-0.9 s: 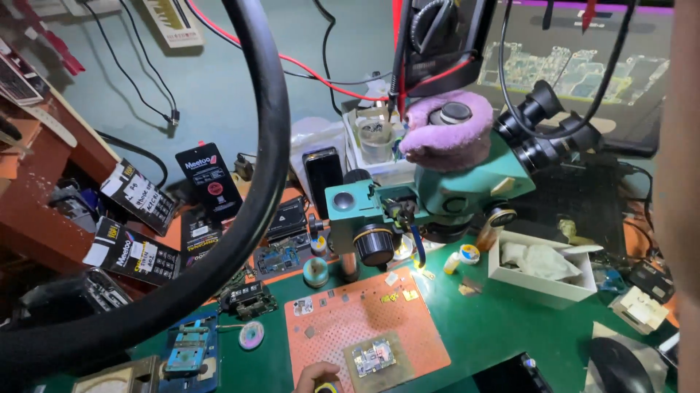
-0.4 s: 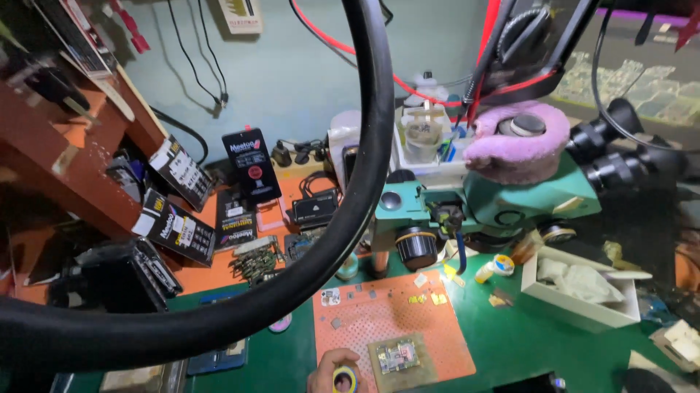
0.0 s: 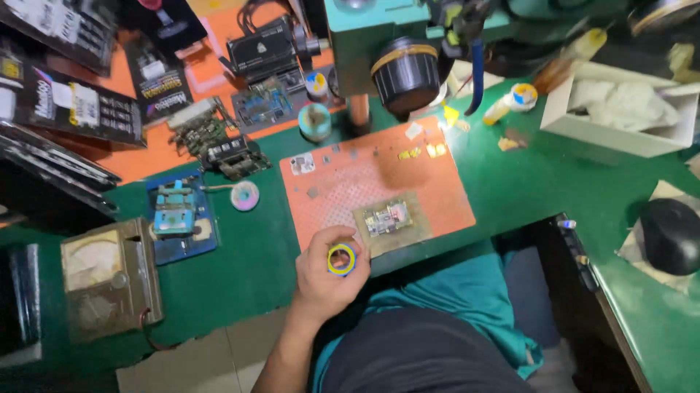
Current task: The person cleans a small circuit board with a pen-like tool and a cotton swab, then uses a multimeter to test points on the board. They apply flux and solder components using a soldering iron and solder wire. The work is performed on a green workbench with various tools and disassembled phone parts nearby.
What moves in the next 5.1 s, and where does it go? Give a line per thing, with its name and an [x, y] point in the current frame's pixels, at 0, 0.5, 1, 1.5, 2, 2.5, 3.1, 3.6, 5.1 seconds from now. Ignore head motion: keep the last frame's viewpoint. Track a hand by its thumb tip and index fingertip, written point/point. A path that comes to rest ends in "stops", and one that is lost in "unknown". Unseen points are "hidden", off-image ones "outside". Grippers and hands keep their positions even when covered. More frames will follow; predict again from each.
blue and yellow solder wire spool: [341, 259] [356, 246] [360, 241] [362, 241] [361, 242] [363, 242] hidden hidden hidden
green-handled soldering iron: hidden [468, 242] [457, 239] [465, 242] [460, 240] [465, 241] [463, 237] [459, 235] [456, 234]
left hand: [363, 252]/[350, 232] [378, 238]/[363, 219] [377, 232]/[371, 216] [377, 232]/[367, 214] [375, 233]/[367, 216] [377, 232]/[371, 216] [384, 235]/[384, 227] [382, 231]/[386, 230] [376, 233]/[382, 234]

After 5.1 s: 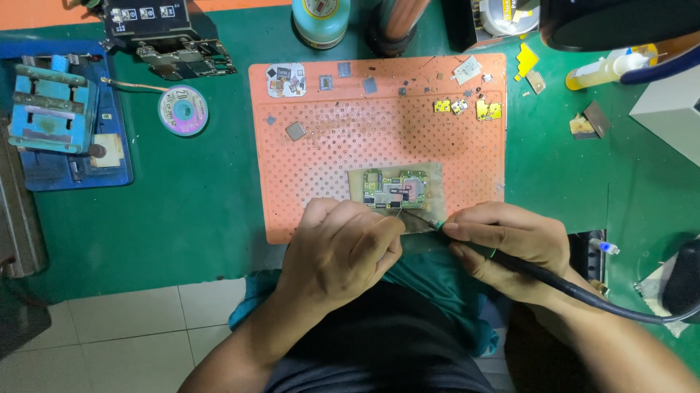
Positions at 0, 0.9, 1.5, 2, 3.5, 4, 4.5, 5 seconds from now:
green-handled soldering iron: [492, 253] [468, 265] [463, 265] [489, 264] stops
right hand: [455, 251]/[448, 230] [441, 278]/[431, 261] [431, 263]/[424, 261] [457, 265]/[457, 234] [454, 257]/[453, 231] [454, 258]/[452, 230] [459, 256]/[458, 231] [451, 254]/[449, 241]

